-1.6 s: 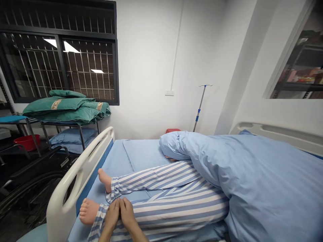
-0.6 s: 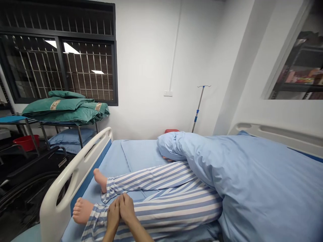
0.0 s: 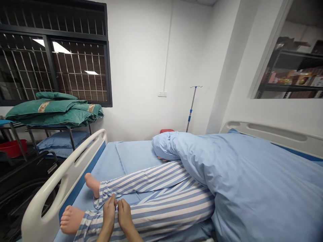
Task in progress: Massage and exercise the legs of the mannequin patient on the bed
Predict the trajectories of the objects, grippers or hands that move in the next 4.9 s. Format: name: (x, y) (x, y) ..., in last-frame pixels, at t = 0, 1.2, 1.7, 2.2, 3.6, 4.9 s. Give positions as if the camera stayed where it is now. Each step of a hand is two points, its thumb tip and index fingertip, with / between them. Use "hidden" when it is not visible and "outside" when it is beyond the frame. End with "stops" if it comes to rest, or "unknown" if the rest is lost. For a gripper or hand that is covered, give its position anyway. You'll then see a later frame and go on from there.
left hand: (115, 195)/(115, 205) (121, 201)/(124, 209) (123, 200)/(125, 205) (128, 198)/(130, 201) (140, 190)/(140, 201) (150, 196)/(152, 196)
right hand: (120, 200)/(118, 209) (126, 197)/(126, 206) (128, 203)/(124, 212) (131, 196)/(129, 206) (144, 196)/(141, 205) (155, 190)/(154, 198)

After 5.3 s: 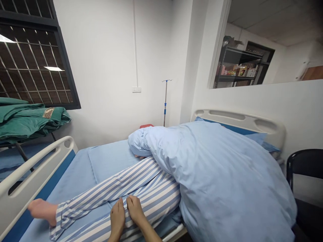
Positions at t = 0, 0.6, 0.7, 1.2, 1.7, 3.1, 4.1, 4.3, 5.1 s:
left hand: (121, 196)/(125, 204) (128, 201)/(131, 203) (130, 201)/(132, 203) (132, 201)/(134, 200) (137, 192)/(141, 200) (151, 183)/(154, 194) (157, 177)/(161, 184) (158, 175)/(162, 182) (157, 181)/(159, 190)
right hand: (129, 197)/(127, 206) (135, 196)/(133, 205) (135, 198)/(133, 206) (134, 196)/(134, 202) (143, 192)/(143, 200) (156, 183)/(157, 192) (163, 180)/(162, 188) (163, 178)/(163, 185) (168, 180)/(170, 186)

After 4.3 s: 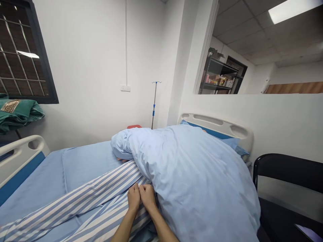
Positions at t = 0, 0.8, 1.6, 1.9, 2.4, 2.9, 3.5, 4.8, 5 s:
left hand: (136, 183)/(140, 191) (134, 190)/(135, 201) outside outside outside outside outside outside outside
right hand: (141, 186)/(140, 195) (147, 189)/(148, 195) (144, 190)/(145, 197) (139, 192)/(139, 199) outside outside outside outside outside

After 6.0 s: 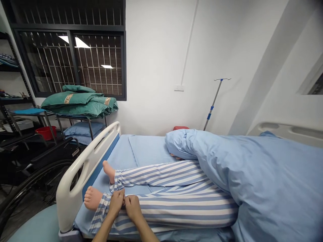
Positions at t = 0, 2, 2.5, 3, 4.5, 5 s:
right hand: (127, 197)/(124, 206) (134, 191)/(134, 205) (136, 187)/(134, 200) (138, 189)/(137, 203) (147, 188)/(145, 200) (148, 191)/(145, 198)

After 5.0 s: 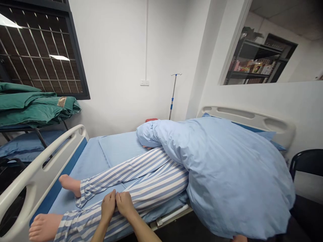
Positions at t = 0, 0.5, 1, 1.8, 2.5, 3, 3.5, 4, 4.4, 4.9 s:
left hand: (116, 189)/(116, 199) (119, 185)/(119, 194) (122, 186)/(122, 196) (127, 185)/(128, 194) (132, 182)/(133, 191) (134, 182)/(135, 190) (140, 181)/(142, 189) (143, 180)/(143, 187) (148, 177)/(148, 186) (150, 174)/(151, 183)
right hand: (118, 191)/(115, 199) (121, 186)/(117, 199) (124, 186)/(122, 199) (129, 182)/(128, 195) (134, 181)/(133, 191) (136, 183)/(135, 192) (141, 176)/(141, 187) (146, 177)/(145, 189) (151, 172)/(151, 181) (153, 173)/(153, 185)

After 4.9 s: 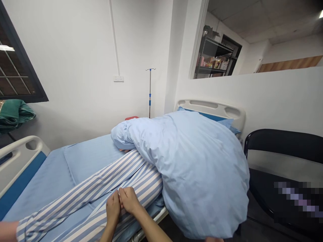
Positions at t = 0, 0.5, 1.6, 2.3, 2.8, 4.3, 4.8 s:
left hand: (117, 190)/(118, 201) (129, 181)/(129, 192) (145, 173)/(149, 180) outside outside outside outside
right hand: (120, 188)/(119, 205) (133, 182)/(133, 198) (153, 169)/(153, 180) (147, 174)/(150, 183) (141, 183)/(142, 185) outside/(24, 229) outside

